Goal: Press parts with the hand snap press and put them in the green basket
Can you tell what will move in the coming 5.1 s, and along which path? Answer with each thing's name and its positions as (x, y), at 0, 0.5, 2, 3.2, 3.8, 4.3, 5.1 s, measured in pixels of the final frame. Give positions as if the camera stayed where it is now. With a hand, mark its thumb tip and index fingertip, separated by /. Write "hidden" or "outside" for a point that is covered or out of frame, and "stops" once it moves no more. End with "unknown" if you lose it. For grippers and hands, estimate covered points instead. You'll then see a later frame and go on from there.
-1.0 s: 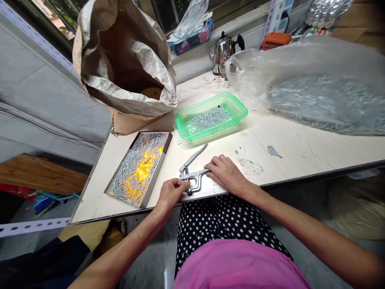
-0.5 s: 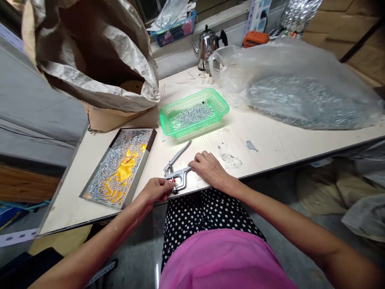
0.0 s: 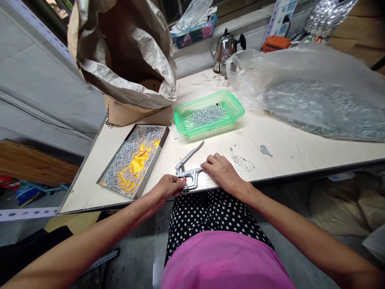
metal hand snap press: (192, 171) (192, 171) (194, 168) (183, 180) (189, 170) (206, 164) (186, 174)
left hand: (192, 183)/(183, 189) (190, 184)/(183, 189) (203, 169)/(200, 168) (176, 187)/(178, 192) (173, 176)/(176, 179) (180, 170)/(182, 174) (141, 153)/(142, 156)
right hand: (206, 169)/(205, 169) (202, 178)/(194, 152) (205, 166)/(206, 167) (177, 179)/(174, 180) (200, 170)/(197, 171) (219, 165)/(214, 166) (196, 172)/(193, 173)

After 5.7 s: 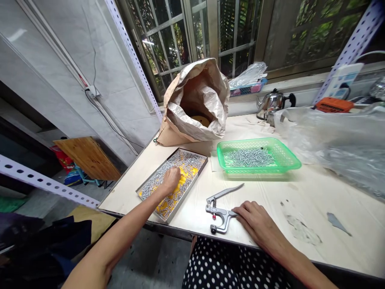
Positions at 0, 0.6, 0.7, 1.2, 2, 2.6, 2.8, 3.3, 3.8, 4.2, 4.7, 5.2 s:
metal hand snap press: (224, 212) (223, 208) (223, 208) (224, 208) (224, 208) (223, 210) (223, 210) (227, 211) (227, 211) (225, 211) (226, 212) (235, 209)
small metal pin: hidden hidden hidden (211, 210) (216, 218) (216, 222) (216, 222) (218, 222) (217, 222) (217, 221) (217, 223) hidden
left hand: (178, 174)/(179, 176) (202, 214)/(203, 220) (200, 214)/(202, 219) (210, 212)/(209, 216) (219, 216)/(213, 222) (218, 220)/(214, 226) (220, 220)/(214, 226) (224, 221)/(214, 227) (222, 224)/(216, 227) (224, 224)/(216, 227) (222, 222)/(215, 227) (237, 218)/(237, 198)
right hand: (237, 214)/(233, 213) (236, 213)/(233, 212) (237, 213)/(233, 212) (238, 213)/(233, 211) (239, 213)/(235, 211) (239, 214)/(238, 215) (239, 214)/(238, 215) (242, 215)/(240, 219) (240, 211)/(240, 212) (236, 220)/(231, 190) (243, 221)/(243, 203) (243, 219)/(242, 204)

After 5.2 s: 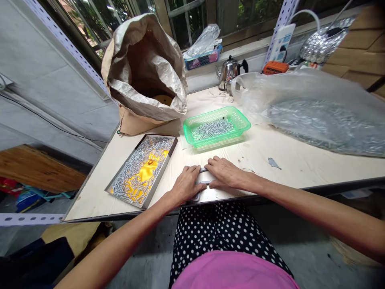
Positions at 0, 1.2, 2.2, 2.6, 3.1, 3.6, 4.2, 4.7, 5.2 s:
metal hand snap press: (203, 178) (192, 183) (192, 186) (195, 185) stops
small metal pin: hidden hidden hidden hidden (179, 178) (181, 187) (188, 192) stops
left hand: (205, 185)/(203, 169) (203, 225)/(204, 213) (153, 166)/(155, 167) (154, 160)/(156, 163) (175, 175)/(176, 179) (181, 188)/(181, 191) (190, 190)/(188, 194) (192, 194)/(188, 197) (193, 194)/(188, 197)
right hand: (210, 184)/(209, 172) (185, 195)/(186, 196) (202, 168)/(199, 166) (204, 188)/(204, 189) (204, 182)/(205, 183) (205, 181)/(206, 183) (207, 182)/(206, 185) stops

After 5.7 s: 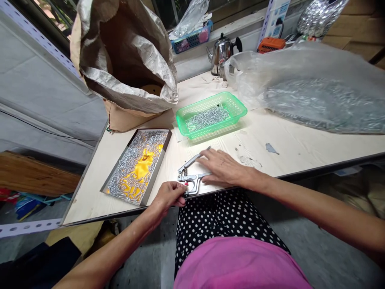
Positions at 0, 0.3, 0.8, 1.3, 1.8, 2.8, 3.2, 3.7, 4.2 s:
metal hand snap press: (194, 177) (194, 177) (194, 176) (203, 171) (203, 170) (189, 179) (190, 182) (189, 173) (186, 169)
left hand: (191, 187)/(186, 191) (190, 186)/(186, 191) (187, 187)/(186, 192) (206, 180)/(205, 162) (206, 176)/(202, 172) (224, 211)/(216, 186) (145, 170)/(148, 174) (142, 170)/(146, 173) (170, 170)/(169, 172)
right hand: (203, 179)/(199, 164) (205, 180)/(198, 156) (205, 178)/(205, 163) (210, 181)/(206, 164) (209, 174)/(209, 170) (170, 190)/(172, 190) (185, 117)/(186, 119) (199, 170)/(199, 174) (192, 168)/(189, 167)

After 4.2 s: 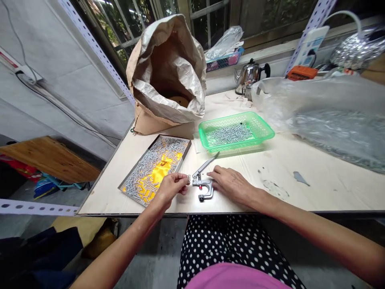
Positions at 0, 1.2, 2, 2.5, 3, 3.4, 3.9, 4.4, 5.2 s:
metal hand snap press: (206, 181) (206, 182) (208, 182) (207, 183) (209, 184) (214, 182) (216, 182) (205, 191) (207, 193)
small metal pin: (189, 179) (198, 192) (202, 194) (202, 195) hidden hidden hidden hidden hidden
left hand: (191, 180)/(190, 182) (200, 189)/(197, 193) (207, 194)/(199, 199) (208, 195)/(200, 199) (208, 190)/(204, 184) (220, 191)/(216, 175) (221, 191)/(217, 180) (248, 220)/(241, 199) (166, 175)/(166, 179)
right hand: (213, 181)/(209, 180) (219, 182)/(216, 180) (226, 184)/(226, 186) (223, 187)/(210, 161) (222, 187)/(219, 174) (227, 190)/(222, 175) (226, 191)/(223, 178) (214, 171)/(212, 171) (212, 139)/(210, 135)

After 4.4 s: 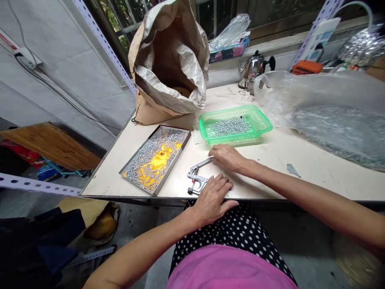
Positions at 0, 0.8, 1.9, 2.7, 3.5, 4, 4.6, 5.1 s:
metal hand snap press: (201, 178) (202, 181) (201, 177) (203, 180) (202, 179) (210, 175) (216, 174) (204, 178)
left hand: (238, 204)/(234, 185) (164, 163)/(164, 166) (198, 182)/(188, 189) (199, 189)/(191, 190) (200, 188)/(188, 192) (212, 185)/(213, 169) (221, 177)/(219, 176) (236, 201)/(235, 182)
right hand: (211, 160)/(209, 160) (210, 128)/(208, 125) (209, 180)/(210, 181) (212, 190)/(207, 163) (213, 184)/(207, 162) (216, 185)/(210, 160) (222, 177)/(224, 177) (225, 161)/(225, 162)

